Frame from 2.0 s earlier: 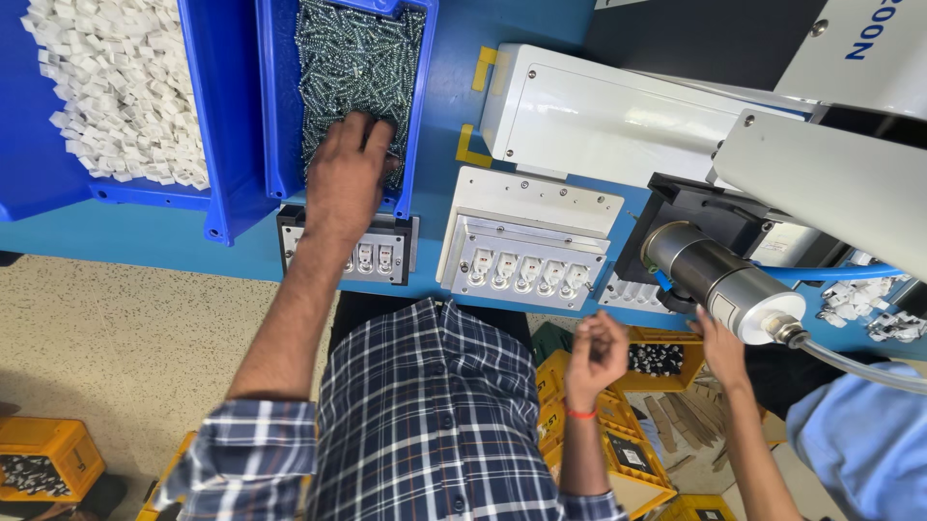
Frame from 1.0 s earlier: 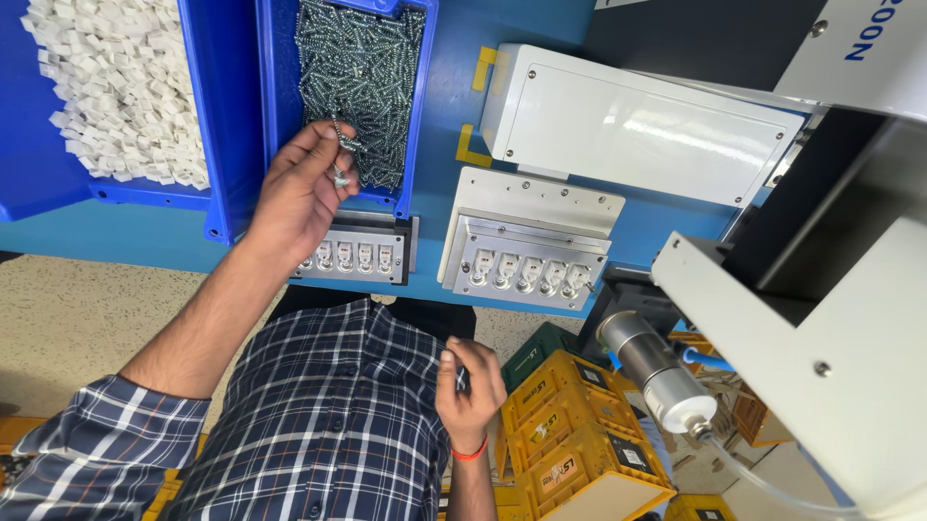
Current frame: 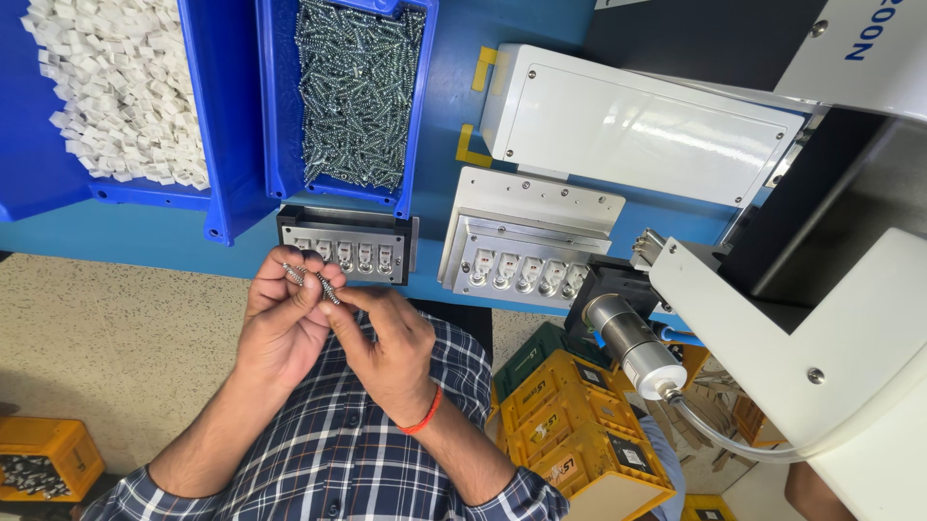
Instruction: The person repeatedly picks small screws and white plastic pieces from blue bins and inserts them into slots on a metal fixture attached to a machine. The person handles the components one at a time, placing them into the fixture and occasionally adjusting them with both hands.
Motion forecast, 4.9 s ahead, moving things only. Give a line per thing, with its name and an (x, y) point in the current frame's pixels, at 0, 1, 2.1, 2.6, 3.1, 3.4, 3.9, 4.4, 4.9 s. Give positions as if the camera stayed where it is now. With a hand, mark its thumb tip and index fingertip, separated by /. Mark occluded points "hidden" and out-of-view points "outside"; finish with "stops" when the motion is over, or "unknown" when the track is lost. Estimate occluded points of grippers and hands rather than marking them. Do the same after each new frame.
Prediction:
bunch of small screws: (307, 281) (300, 290) (278, 288) (258, 286) stops
left hand: (312, 281)/(302, 264) (310, 292)/(311, 278) (285, 287)/(286, 280) (266, 286)/(267, 280) (265, 282)/(266, 276) (273, 281)/(274, 275) (270, 284)/(271, 279) stops
right hand: (325, 307)/(343, 290) (333, 327)/(339, 319) (381, 278)/(384, 269) (367, 267)/(369, 263) (374, 270)/(385, 267) (364, 270)/(376, 266) (376, 273)/(385, 268) (386, 273)/(395, 267) (395, 276)/(394, 270)

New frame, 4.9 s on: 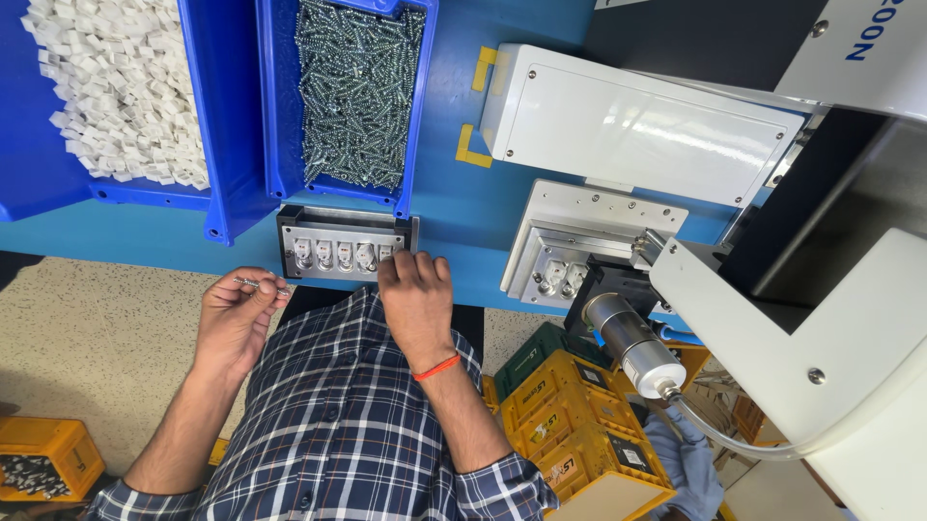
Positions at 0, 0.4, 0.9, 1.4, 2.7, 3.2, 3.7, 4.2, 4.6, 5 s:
bunch of small screws: (259, 285) (260, 286) (257, 290) (285, 290) (285, 307) (278, 281) (294, 300) (292, 310) (276, 304) (276, 309)
left hand: (267, 286)/(268, 280) (267, 287)/(268, 281) (264, 291)/(265, 285) (300, 294)/(302, 287) (307, 314)/(314, 313) (264, 275)/(284, 270) (293, 299)/(306, 296) (290, 302)/(307, 287) (280, 309)/(293, 281) (273, 322)/(281, 265)
right hand: (395, 276)/(393, 270) (377, 276)/(371, 260) (371, 267)/(364, 248) (315, 322)/(316, 308) (318, 316)/(295, 295) (338, 292)/(340, 279) (322, 294)/(320, 275) (333, 288)/(326, 273) (314, 283)/(303, 259) (284, 318)/(278, 311)

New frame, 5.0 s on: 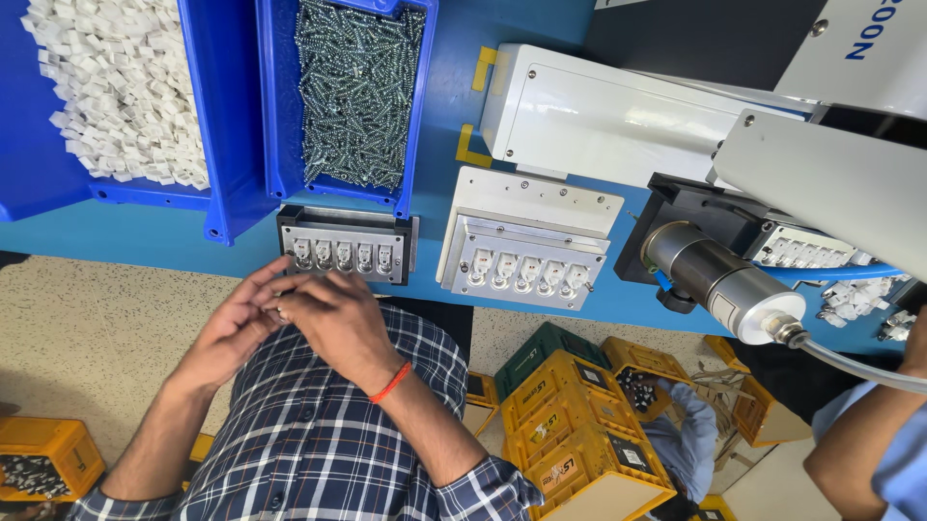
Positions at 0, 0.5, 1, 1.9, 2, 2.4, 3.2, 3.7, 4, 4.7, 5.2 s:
bunch of small screws: (278, 308) (227, 304) (290, 147) hidden hidden hidden hidden hidden hidden hidden hidden
handful of small white plastic pieces: hidden hidden hidden hidden hidden (120, 92) (127, 136) (218, 325) (235, 326) (104, 150) (189, 297)
left hand: (275, 321)/(283, 264) (214, 293)/(231, 270) (265, 173)/(299, 125) (210, 138)/(185, 117) (199, 134)/(186, 129) (124, 80)/(153, 106) (97, 109)/(119, 126) (199, 298)/(226, 313) (218, 316)/(243, 291) (102, 145)/(116, 141) (179, 290)/(205, 303)
right hand: (286, 317)/(280, 309) (302, 264)/(303, 263) (302, 263)/(301, 263) (295, 268)/(297, 272) (295, 262)/(299, 266) (293, 266)/(295, 267) (267, 331)/(295, 304) (221, 342)/(236, 316) (236, 352)/(243, 324) (387, 277)/(386, 264) (384, 263)/(387, 253)

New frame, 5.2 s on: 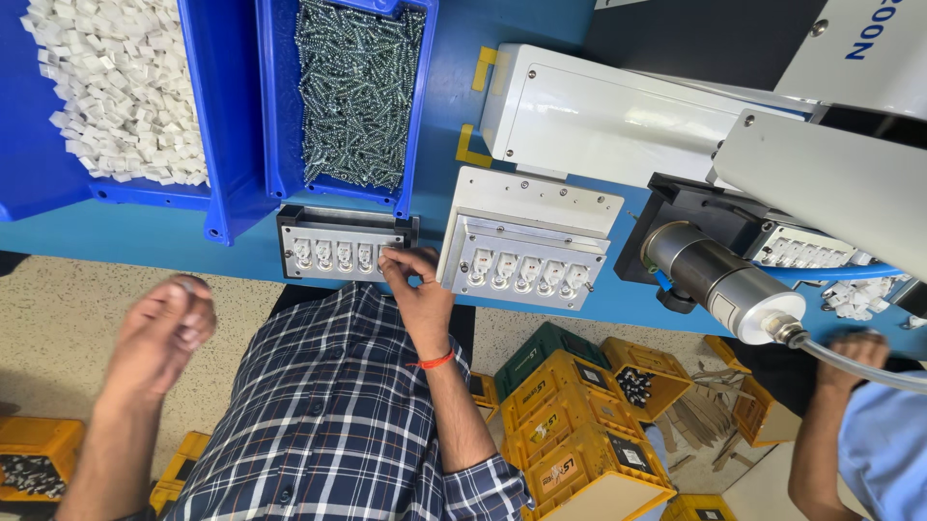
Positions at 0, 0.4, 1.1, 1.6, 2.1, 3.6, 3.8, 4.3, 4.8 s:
handful of small white plastic pieces: (188, 297) (291, 306) (316, 306) (294, 306) (296, 298) (281, 290) (281, 293) (272, 293) (261, 284)
left hand: (178, 290)/(204, 303) (280, 287)/(308, 326) (317, 291)/(333, 293) (290, 297)/(310, 293) (287, 288)/(307, 288) (271, 289)/(289, 280) (271, 286)/(290, 281) (268, 288)/(290, 276) (260, 287)/(271, 275)
right hand: (383, 262)/(386, 253) (381, 259)/(382, 248) (369, 274)/(368, 262) (363, 260)/(362, 251) (365, 253)/(360, 248) (344, 253)/(341, 251) (305, 284)/(309, 261) (323, 267)/(317, 252) (321, 254)/(318, 252)

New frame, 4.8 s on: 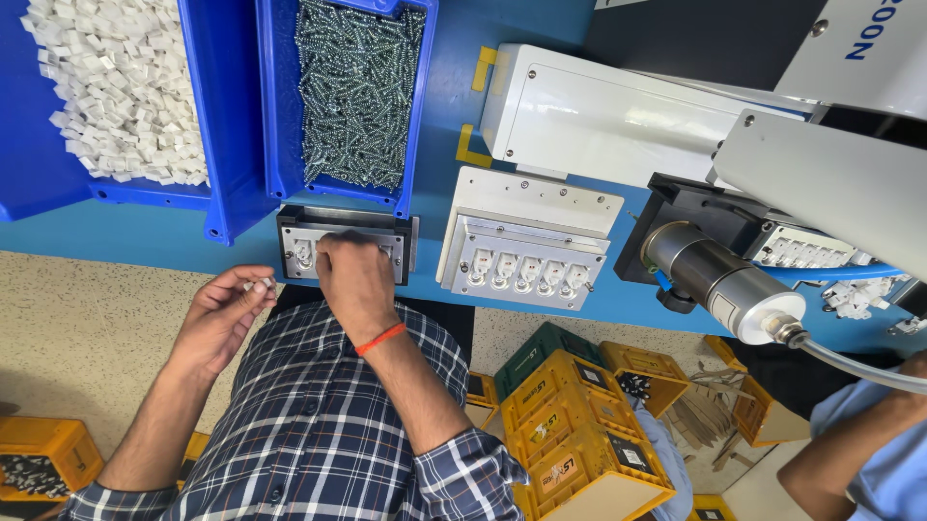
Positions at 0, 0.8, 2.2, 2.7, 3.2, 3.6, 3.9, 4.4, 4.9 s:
metal fixture plate with five slots: (307, 250) (307, 250) (307, 250) (307, 250) (307, 250) (307, 250) (307, 250) (368, 332) hidden
metal fixture plate with five slots: (527, 272) (527, 272) (527, 272) (527, 272) (527, 272) (527, 272) (527, 272) (527, 272) (553, 277)
bunch of white plastic switch parts: (336, 254) (336, 254) (258, 268) (344, 264) (281, 272) (230, 279) (18, 258) hidden hidden
left hand: (259, 287)/(270, 274) (261, 297)/(267, 284) (257, 293)/(259, 258) (345, 270)/(340, 251) (279, 276)/(287, 259) (182, 268)/(214, 255) (107, 265)/(135, 247) (173, 297)/(128, 293) (513, 271)/(538, 236)
right hand: (321, 253)/(318, 251) (274, 297)/(252, 287) (347, 286)/(350, 257) (367, 267)/(364, 248) (380, 266)/(376, 251) (201, 314)/(183, 298) (222, 293)/(199, 263) (394, 323)/(387, 301) (719, 316)/(749, 301)

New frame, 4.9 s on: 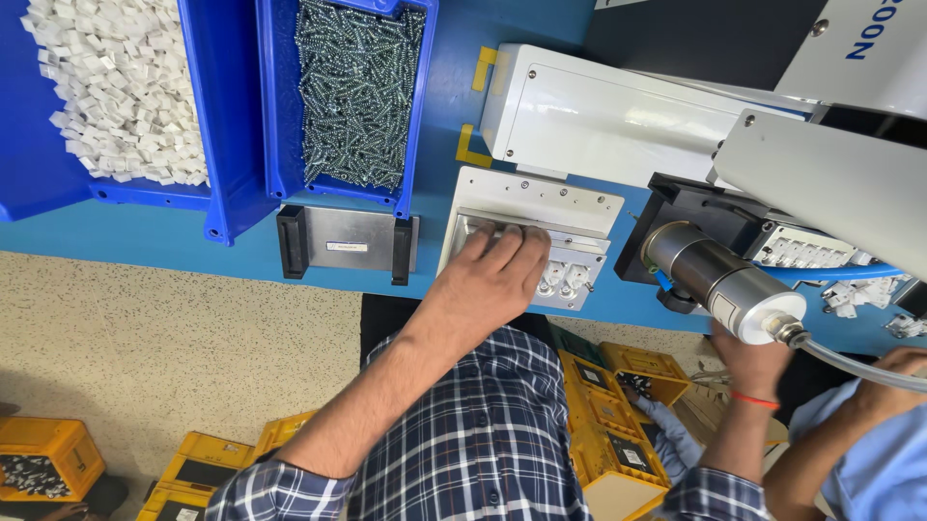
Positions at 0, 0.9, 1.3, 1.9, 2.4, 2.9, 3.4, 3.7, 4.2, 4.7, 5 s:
metal fixture plate with five slots: (550, 276) (550, 278) (528, 297) (338, 312) (358, 265) (357, 258) (349, 257) stops
metal fixture plate with five slots: (804, 249) (651, 359) (612, 374) (516, 283) (528, 275) stops
left hand: (511, 271)/(536, 236) (507, 269)/(529, 244) (509, 326)/(499, 269) (337, 341)/(319, 288) (344, 289)/(347, 234) (331, 266)/(341, 227) (396, 302)/(385, 272) (370, 202)/(363, 165) (362, 157)/(369, 143) (348, 146)/(364, 134) (352, 157)/(368, 128)
right hand: (716, 315)/(746, 300) (651, 361)/(684, 316) (604, 370)/(643, 331) (518, 314)/(525, 245) (498, 335)/(553, 256) (735, 242)/(768, 235) (801, 157)/(814, 155) (693, 244)/(693, 240) (525, 322)/(527, 310) (461, 339)/(462, 327) (443, 341)/(445, 327)

